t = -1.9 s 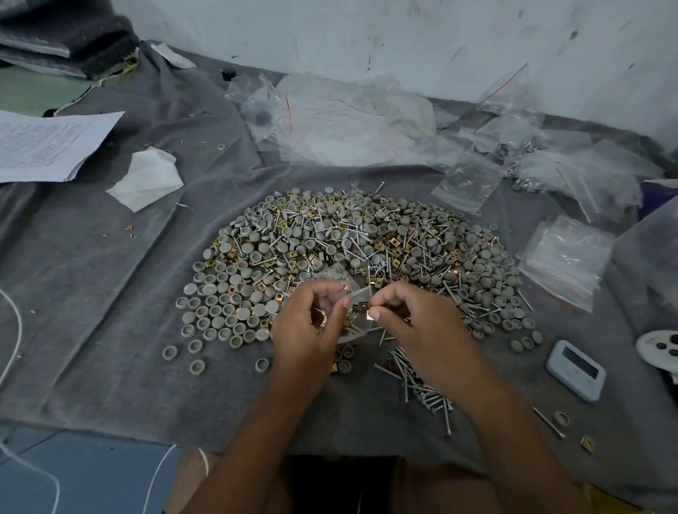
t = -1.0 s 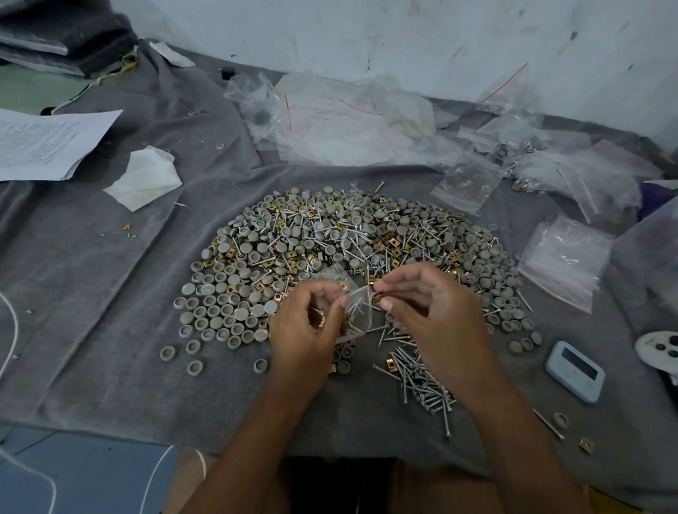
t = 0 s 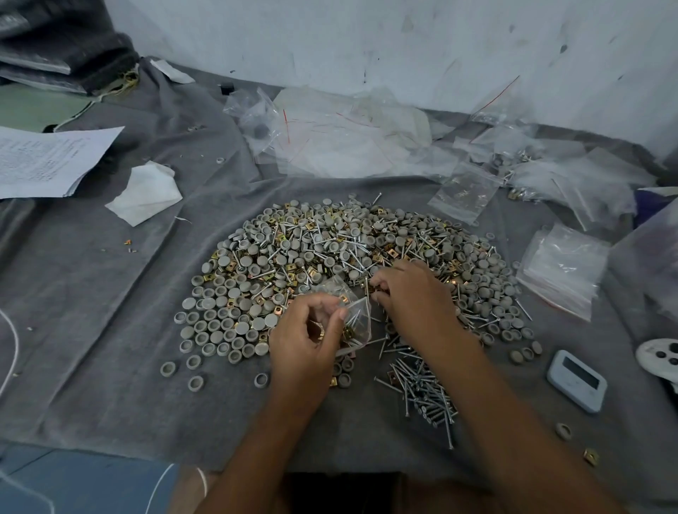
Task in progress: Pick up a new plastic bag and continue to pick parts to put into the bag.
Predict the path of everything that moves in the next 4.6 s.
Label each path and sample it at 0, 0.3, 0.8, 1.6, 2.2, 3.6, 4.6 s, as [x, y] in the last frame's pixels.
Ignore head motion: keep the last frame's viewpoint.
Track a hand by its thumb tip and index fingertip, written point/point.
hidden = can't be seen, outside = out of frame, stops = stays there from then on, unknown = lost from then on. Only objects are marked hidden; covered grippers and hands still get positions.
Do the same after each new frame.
clear zip bag: [345, 316] [344, 316] [352, 319] [423, 283] [421, 294] [416, 346] [407, 322]
left hand: [342, 307]/[337, 304] [342, 307]/[338, 305] [352, 306]/[348, 302] [378, 281]/[372, 266] [376, 277]/[355, 241] [437, 303]/[417, 301] [393, 303]/[382, 307]
right hand: [372, 290]/[372, 282] [380, 272]/[373, 274] [379, 308]/[364, 295] [456, 226]/[437, 225] [465, 244]/[448, 244] [429, 296]/[417, 307] [442, 296]/[429, 308]

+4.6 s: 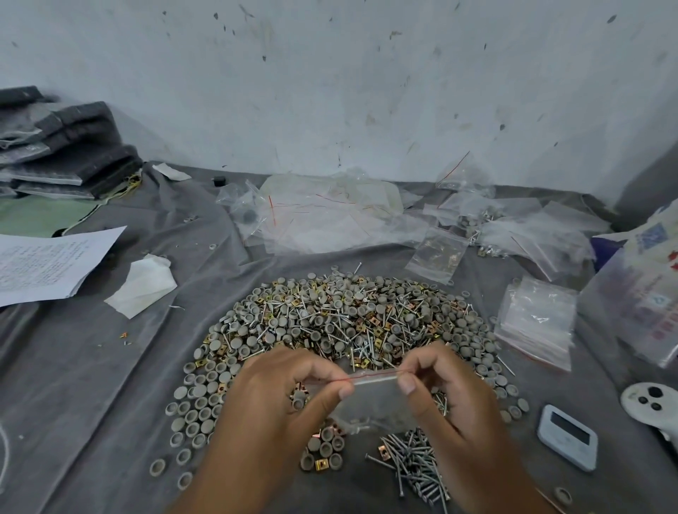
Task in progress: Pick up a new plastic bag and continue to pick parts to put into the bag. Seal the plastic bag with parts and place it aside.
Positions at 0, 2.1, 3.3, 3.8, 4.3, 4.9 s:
clear zip bag: hidden [531, 315] [347, 453] [285, 510] [80, 392] [258, 369]
left hand: [358, 386]/[352, 389] [332, 430]/[349, 425] unknown
right hand: [400, 375]/[392, 387] [517, 332]/[520, 313] outside [354, 463]/[357, 441] [280, 447]/[274, 415] [303, 404]/[299, 411]

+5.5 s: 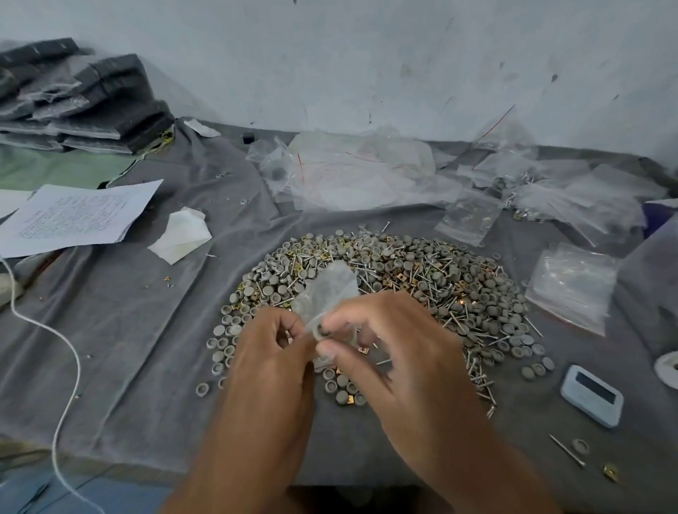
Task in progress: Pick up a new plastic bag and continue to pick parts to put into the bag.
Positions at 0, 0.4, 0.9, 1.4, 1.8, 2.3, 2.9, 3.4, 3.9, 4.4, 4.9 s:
clear zip bag: [326, 302] [275, 316] [263, 326] [284, 341] [301, 352] [295, 347] [292, 348] [295, 345] [291, 350] stops
left hand: [311, 344]/[317, 345] [323, 363]/[322, 316] [282, 342]/[272, 297] [303, 378]/[296, 328] [317, 381]/[311, 331] [309, 380]/[300, 330] stops
right hand: [325, 332]/[327, 320] [320, 352]/[324, 340] [328, 390]/[321, 361] [332, 375]/[328, 368] [320, 345]/[318, 325] [332, 352]/[336, 331] [321, 371]/[320, 354] [296, 371]/[296, 352] [345, 371]/[347, 349] [349, 374]/[347, 362] [306, 363]/[307, 348]

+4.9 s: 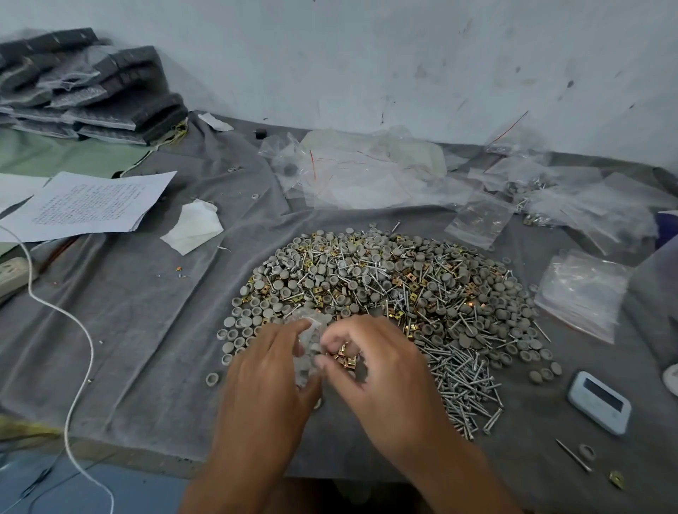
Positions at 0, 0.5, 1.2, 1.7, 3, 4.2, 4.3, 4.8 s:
left hand: [322, 374]/[314, 323] [316, 379]/[307, 329] [318, 379]/[310, 327] [324, 380]/[312, 328] [327, 387]/[317, 337] [328, 378]/[316, 328] stops
right hand: [321, 356]/[323, 341] [342, 350]/[344, 337] [372, 389]/[373, 381] [316, 364]/[317, 356] [449, 377]/[451, 346] [478, 316]/[474, 319] [478, 308]/[468, 307] [331, 343]/[334, 344]

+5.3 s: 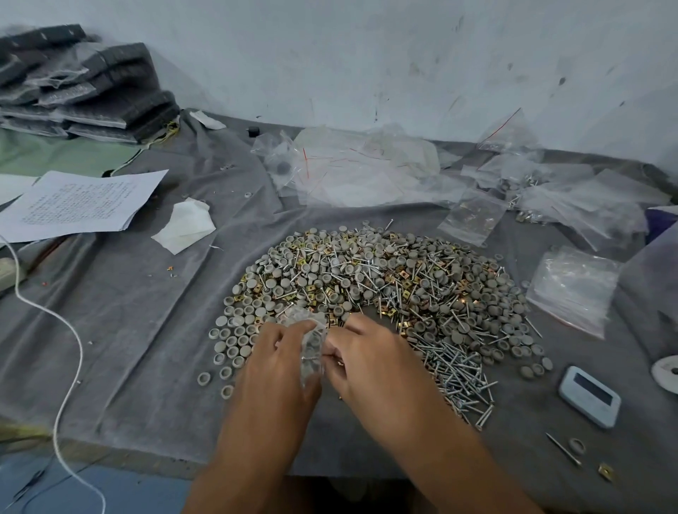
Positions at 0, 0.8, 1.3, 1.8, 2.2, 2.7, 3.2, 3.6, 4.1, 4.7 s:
silver screw: hidden hidden hidden [443, 346] [344, 341] hidden hidden hidden hidden hidden
left hand: [318, 382]/[317, 326] [329, 380]/[329, 329] [329, 371]/[328, 322] [330, 370]/[329, 316] [332, 370]/[328, 316] [329, 376]/[324, 326] [329, 376]/[329, 331] [327, 374]/[326, 325] [326, 373]/[325, 323] [329, 370]/[325, 319]
right hand: [316, 345]/[322, 341] [326, 348]/[314, 317] [442, 361]/[443, 336] [450, 348]/[446, 341] [354, 336]/[353, 316] [321, 344]/[310, 311] [318, 358]/[320, 331] [437, 344]/[434, 330] [436, 341]/[433, 335] [446, 317]/[442, 325]

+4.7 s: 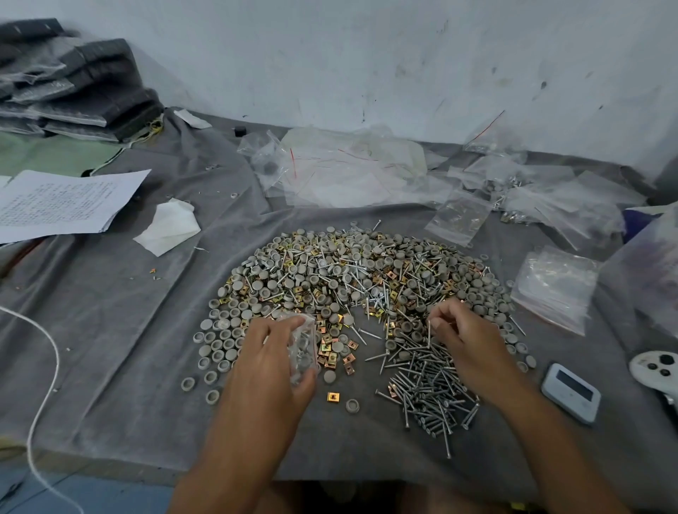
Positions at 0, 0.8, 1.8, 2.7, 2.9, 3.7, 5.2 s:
clear zip bag: [302, 348] [299, 349] [301, 354] [314, 339] [317, 337] [292, 318] [293, 318]
silver screw: [429, 332] [307, 349] hidden hidden hidden hidden hidden
left hand: [315, 373]/[311, 321] [317, 376]/[310, 322] [322, 377]/[315, 321] [321, 351]/[326, 339] [315, 341]/[310, 324] [275, 293]/[279, 291] [305, 323]/[317, 283]
right hand: [431, 317]/[428, 325] [312, 351]/[301, 338] [302, 358]/[295, 331] [327, 345]/[337, 344] [335, 345]/[343, 342] [357, 313]/[353, 304] [335, 300]/[339, 305]

